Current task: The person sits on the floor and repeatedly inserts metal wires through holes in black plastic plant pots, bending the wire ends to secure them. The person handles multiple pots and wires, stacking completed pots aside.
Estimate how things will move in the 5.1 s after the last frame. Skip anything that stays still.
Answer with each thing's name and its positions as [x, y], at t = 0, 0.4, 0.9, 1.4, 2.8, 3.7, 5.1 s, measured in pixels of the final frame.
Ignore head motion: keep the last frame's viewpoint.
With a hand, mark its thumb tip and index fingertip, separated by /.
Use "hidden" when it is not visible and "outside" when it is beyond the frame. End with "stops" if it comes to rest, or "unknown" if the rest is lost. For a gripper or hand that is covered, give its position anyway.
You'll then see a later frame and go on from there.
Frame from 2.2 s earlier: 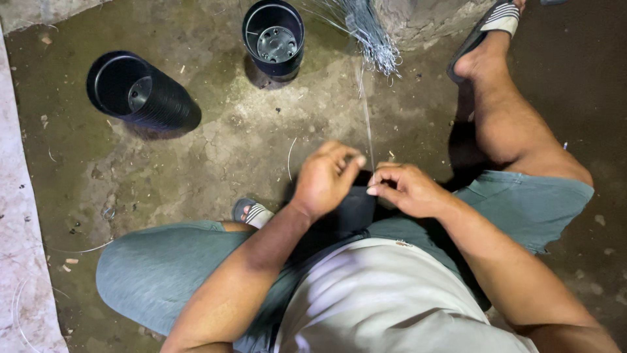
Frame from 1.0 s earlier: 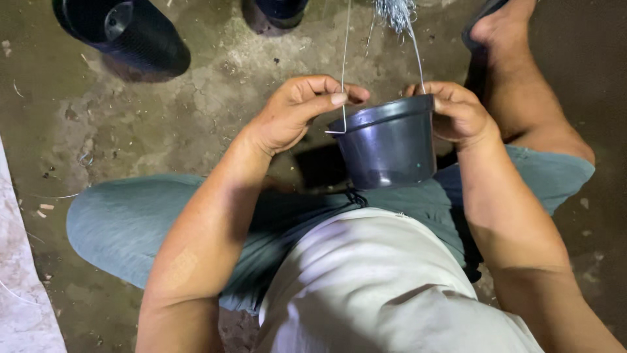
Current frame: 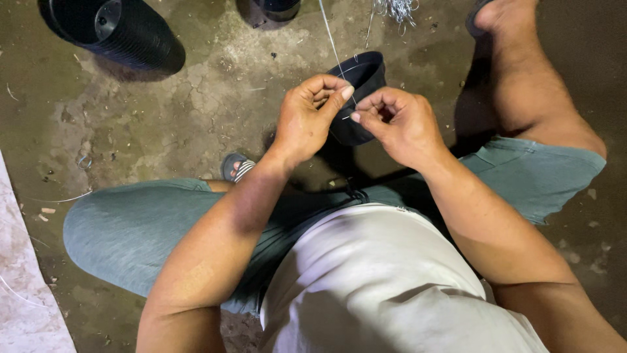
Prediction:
black plastic plant pot: [357, 96] [357, 117] [355, 118] [353, 123] [352, 133] [350, 121] [357, 148]
metal wire hanger with hook: [331, 41] [367, 44] [357, 46] [346, 45] [337, 54] [366, 52] [368, 48]
left hand: [348, 94]/[347, 91] [348, 102]/[351, 89] [349, 103]/[351, 93] [347, 104]/[351, 94] [356, 102]/[354, 101] [356, 132]/[357, 132] [367, 134]/[362, 118]
right hand: [356, 117]/[361, 113] [373, 95]/[378, 95] [373, 98]/[379, 97] [367, 102]/[375, 100] [359, 115]/[363, 108] [359, 141]/[365, 134] [371, 129]/[370, 129]

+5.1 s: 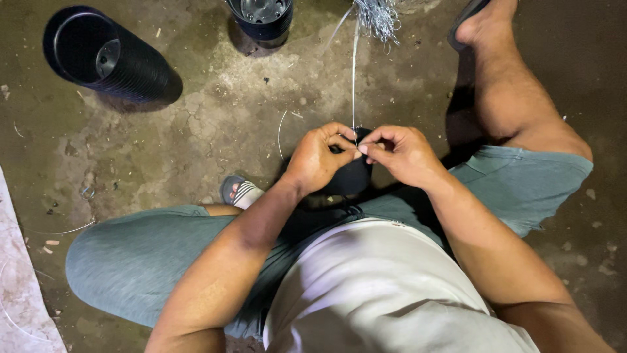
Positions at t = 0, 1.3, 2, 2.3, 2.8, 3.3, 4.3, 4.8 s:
black plastic plant pot: [350, 167] [348, 185] [351, 184] [347, 185] [336, 150] [338, 142] [313, 132] [280, 133]
metal wire hanger with hook: [354, 74] [367, 72] [391, 74] [397, 73] [360, 81] [315, 90] [327, 90] [243, 61]
left hand: [358, 153]/[353, 138] [367, 152]/[364, 153] [371, 159]/[370, 156] [368, 157]/[366, 157] [326, 93]/[298, 57] [315, 95]/[312, 87] [325, 103]/[322, 90] [237, 73]/[243, 56]
right hand: [362, 148]/[362, 148] [362, 166]/[368, 163] [374, 183]/[366, 174] [366, 182]/[367, 176] [340, 184]/[343, 180] [333, 174]/[334, 169] [364, 140]/[364, 115] [323, 156]/[314, 147]

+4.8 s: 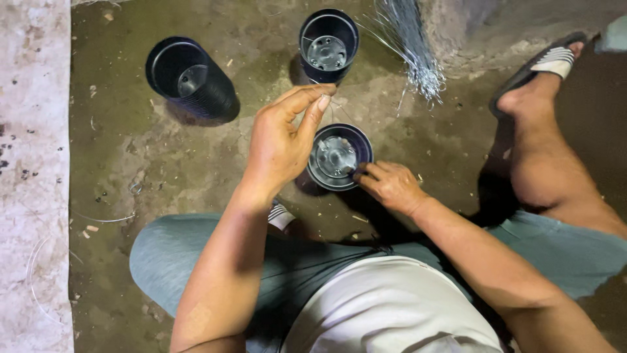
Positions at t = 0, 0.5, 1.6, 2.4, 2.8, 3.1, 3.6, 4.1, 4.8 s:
black plastic plant pot: [338, 157] [328, 117] [318, 38] [316, 45] [317, 47] [319, 39] stops
left hand: [325, 101]/[331, 90] [288, 86]/[269, 45] [270, 81]/[249, 46] [279, 90]/[264, 60] [287, 92]/[273, 64] [291, 98]/[278, 70] [300, 106]/[293, 81] [305, 114]/[301, 92] [340, 146]/[337, 135]
right hand: [363, 187]/[356, 177] [359, 145]/[356, 132] [314, 86]/[314, 67] [310, 86]/[319, 80] [307, 84]/[316, 79] [314, 89]/[314, 69] [402, 104]/[399, 94] [410, 84]/[412, 83] [398, 160]/[386, 166]

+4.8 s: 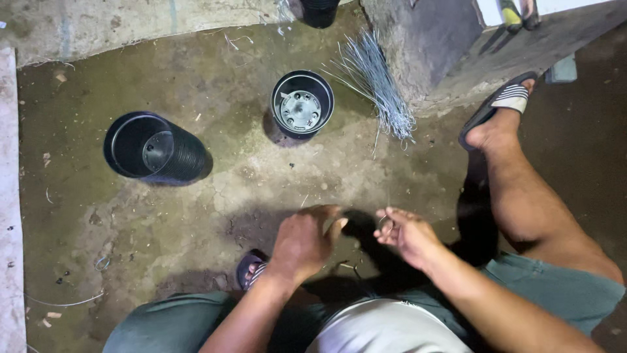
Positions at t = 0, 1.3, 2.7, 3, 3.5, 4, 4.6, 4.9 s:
metal wire hanger with hook: [384, 222] [317, 214] [361, 186] [365, 197] [364, 198] [364, 208] [378, 190] [361, 214]
left hand: [341, 223]/[336, 208] [277, 173]/[285, 166] [354, 204]/[359, 200] [361, 207]/[365, 206] [360, 208]/[365, 205] [361, 205]/[369, 201] [356, 214]/[358, 207] [355, 221]/[357, 212]
right hand: [393, 211]/[382, 217] [369, 268]/[366, 262] [376, 196]/[368, 183] [372, 191]/[369, 190] [371, 191]/[368, 190] [374, 212]/[373, 207] [466, 154]/[469, 132] [375, 219]/[374, 206]

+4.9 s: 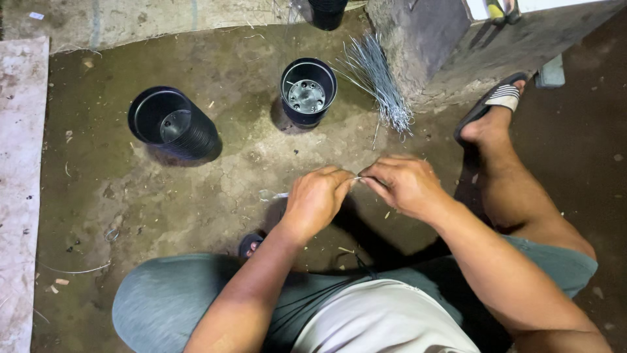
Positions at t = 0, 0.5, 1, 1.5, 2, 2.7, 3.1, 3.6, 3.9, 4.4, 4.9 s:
metal wire hanger with hook: [356, 177] [342, 163] [366, 193] [362, 165] [359, 175] [362, 184] [363, 190] [325, 166] [332, 170] [342, 152] [387, 136]
left hand: [349, 182]/[352, 175] [321, 150]/[322, 142] [343, 161]/[346, 155] [336, 159]/[340, 153] [328, 149]/[332, 139] [326, 148]/[333, 135] [323, 147]/[332, 138] [278, 120]/[285, 110] [296, 125]/[303, 117] [300, 135]/[308, 120] [201, 128]/[193, 123]
right hand: [368, 183]/[368, 171] [372, 185]/[369, 186] [360, 173]/[355, 173] [363, 166]/[362, 167] [361, 171]/[359, 170] [365, 188]/[358, 177] [367, 196]/[357, 180] [379, 241]/[377, 238] [371, 238]/[371, 226] [370, 233]/[366, 229] [383, 230]/[381, 226]

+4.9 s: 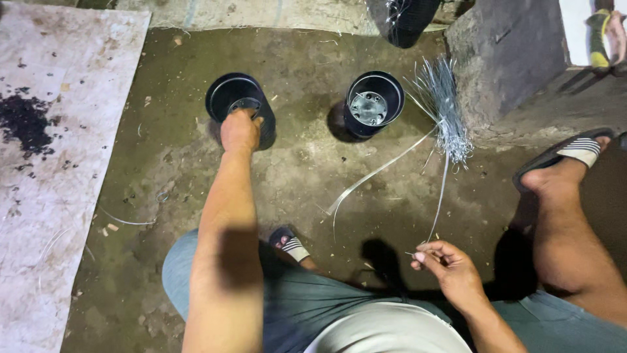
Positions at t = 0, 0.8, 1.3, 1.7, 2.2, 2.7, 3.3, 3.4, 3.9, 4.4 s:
black plastic plant pot: [235, 99] [234, 88] [359, 169] [428, 228] [427, 225] [430, 232] [422, 232] [421, 233] [426, 251] [419, 246]
metal wire hanger with hook: [443, 162] [455, 170] [552, 141] [483, 166] [469, 145] [449, 141] [441, 148] [415, 161] [439, 182] [406, 167]
left hand: [261, 118]/[255, 112] [257, 97]/[251, 102] [348, 140]/[348, 143] [408, 213]/[414, 207] [410, 222]/[414, 214] [409, 227]/[413, 211] [418, 236]/[416, 230] [415, 238]/[414, 232] [419, 251]/[417, 248] [408, 257]/[407, 253]
right hand: [419, 256]/[417, 251] [423, 252]/[420, 248] [457, 224]/[462, 216] [443, 223]/[448, 217] [435, 224]/[440, 216] [430, 226]/[434, 219] [414, 240]/[425, 222] [413, 242]/[424, 224] [414, 256]/[422, 245] [415, 260]/[423, 255]

